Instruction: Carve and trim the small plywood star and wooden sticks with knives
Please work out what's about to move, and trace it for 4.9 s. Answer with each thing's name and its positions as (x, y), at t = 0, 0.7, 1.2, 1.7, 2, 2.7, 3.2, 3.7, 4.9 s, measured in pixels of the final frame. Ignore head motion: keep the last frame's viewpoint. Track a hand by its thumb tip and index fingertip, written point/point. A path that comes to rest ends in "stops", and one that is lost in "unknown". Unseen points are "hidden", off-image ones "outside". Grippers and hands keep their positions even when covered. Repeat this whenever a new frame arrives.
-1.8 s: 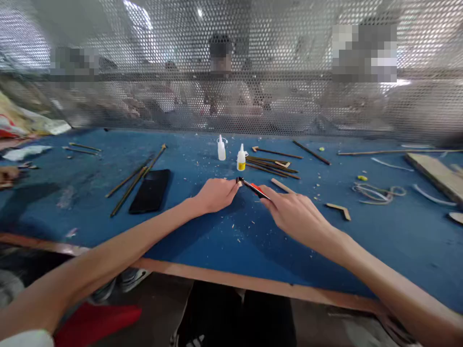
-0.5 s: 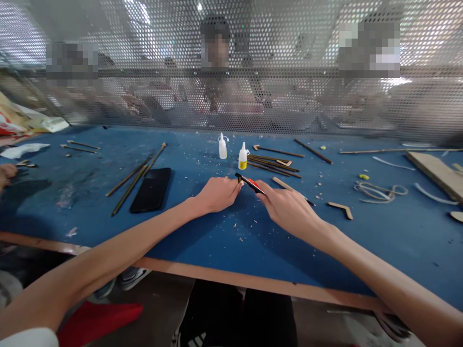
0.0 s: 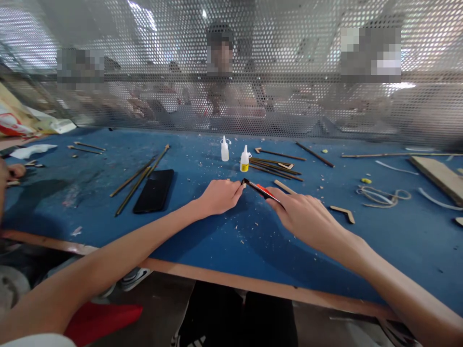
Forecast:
red utility knife: (265, 193) (262, 190) (266, 195) (260, 191) (258, 190) (282, 178) (276, 182) (281, 182) (276, 187)
small plywood star: (243, 184) (243, 184) (243, 185) (242, 184) (242, 184) (243, 178) (260, 198) (260, 197) (243, 184)
left hand: (243, 187)/(236, 192) (243, 187)/(235, 192) (244, 187)/(236, 192) (242, 187)/(235, 192) (242, 188)/(235, 192) (242, 184)/(235, 188) (254, 201)/(249, 199) (251, 198)/(256, 187) (243, 184)/(240, 186)
right hand: (272, 201)/(267, 193) (267, 197)/(263, 190) (271, 203)/(267, 194) (267, 198)/(263, 189) (264, 198)/(260, 187) (284, 189)/(279, 179) (267, 193)/(267, 191) (265, 201)/(267, 202) (277, 190)/(272, 189)

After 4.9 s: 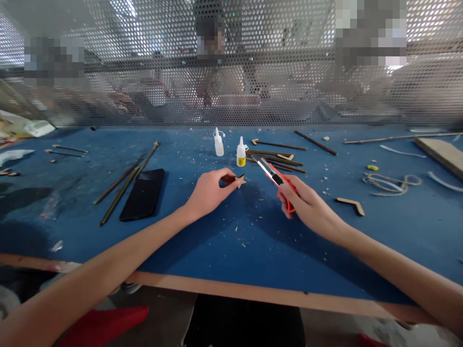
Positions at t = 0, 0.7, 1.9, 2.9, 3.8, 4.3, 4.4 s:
red utility knife: (279, 182) (271, 192) (268, 196) stops
right hand: (280, 186)/(273, 184) (275, 198)/(269, 198) (272, 205)/(267, 199) stops

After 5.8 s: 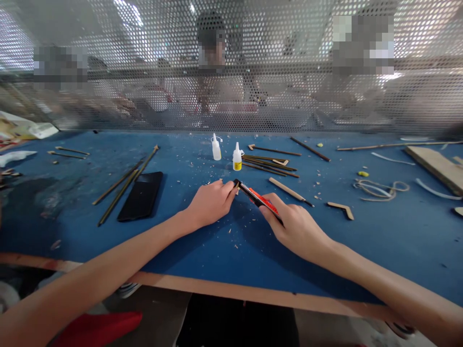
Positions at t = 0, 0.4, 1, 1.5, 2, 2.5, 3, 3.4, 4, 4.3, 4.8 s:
red utility knife: (260, 200) (261, 201) (262, 199) (263, 195) (262, 198) (260, 201) (262, 202) (260, 202) (268, 194) (262, 197) (263, 200)
small plywood star: (237, 189) (236, 189) (236, 187) (242, 188) (239, 188) (238, 189) (238, 189) (237, 190) (228, 180) (242, 191) (239, 190)
left hand: (237, 190)/(231, 192) (237, 190)/(231, 193) (236, 188)/(229, 193) (240, 193)/(234, 195) (239, 192)/(234, 192) (239, 191)/(232, 194) (238, 190)/(232, 194) (238, 190)/(232, 195) (229, 183)/(223, 188) (242, 195)/(233, 198) (240, 193)/(234, 194)
right hand: (264, 210)/(261, 205) (265, 211)/(263, 207) (266, 207)/(265, 207) (268, 203)/(265, 201) (265, 207)/(264, 206) (265, 210)/(265, 208) (266, 211)/(268, 211) (265, 210)/(266, 210) (270, 203)/(270, 203) (266, 204)/(265, 205) (267, 208)/(265, 209)

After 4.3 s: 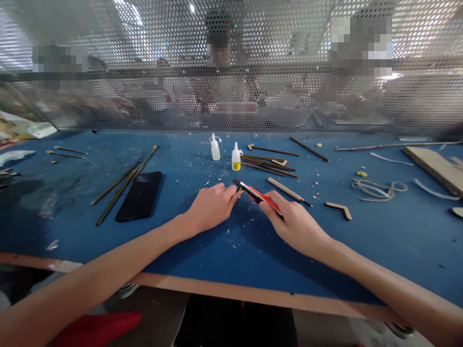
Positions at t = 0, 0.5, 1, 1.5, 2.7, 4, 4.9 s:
red utility knife: (260, 197) (260, 200) (264, 204) (257, 199) (260, 205) (293, 169) (298, 173)
small plywood star: (239, 191) (237, 190) (235, 191) (237, 190) (236, 191) (223, 188) (229, 191)
wooden-handled carving knife: (288, 191) (288, 191) (288, 191) (288, 191) (288, 191) (288, 191) (279, 173)
left hand: (239, 195)/(231, 198) (237, 193)/(232, 194) (236, 191)/(230, 195) (237, 193)/(231, 196) (236, 193)/(230, 196) (211, 179)/(219, 176) (225, 192)/(235, 185)
right hand: (264, 204)/(263, 205) (264, 208)/(263, 209) (273, 219)/(271, 214) (262, 206)/(260, 207) (265, 215)/(263, 212) (291, 174)/(291, 168) (263, 177)/(271, 176)

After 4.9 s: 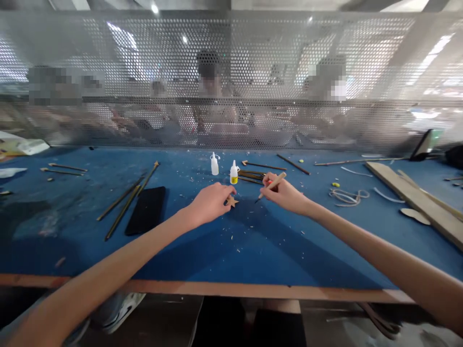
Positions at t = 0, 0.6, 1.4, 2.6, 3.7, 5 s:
small plywood star: (231, 201) (244, 195) (251, 194) (252, 195) (254, 203) (255, 204)
wooden-handled carving knife: (272, 185) (271, 181) (274, 180) (275, 182) (270, 192) (261, 185)
left hand: (228, 202)/(236, 196) (242, 196)/(243, 197) (250, 195)/(250, 191) (249, 196)/(253, 193) (250, 209)/(255, 208) (251, 210)/(255, 211)
right hand: (260, 188)/(265, 187) (261, 177)/(263, 184) (265, 174)/(269, 182) (267, 174)/(269, 186) (257, 188)/(265, 199) (251, 185)/(260, 194)

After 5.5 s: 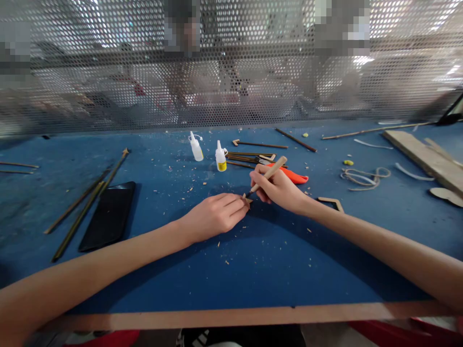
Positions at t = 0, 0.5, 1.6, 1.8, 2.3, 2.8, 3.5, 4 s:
wooden-handled carving knife: (267, 175) (283, 191) (286, 202) (286, 199) (286, 203) (286, 203) (281, 191) (274, 204)
right hand: (252, 174)/(257, 188) (263, 189)/(265, 191) (266, 201)/(273, 205) (267, 201)/(272, 203) (266, 201)/(273, 206) (265, 199)/(272, 206) (260, 194)/(268, 199) (258, 202)/(261, 206)

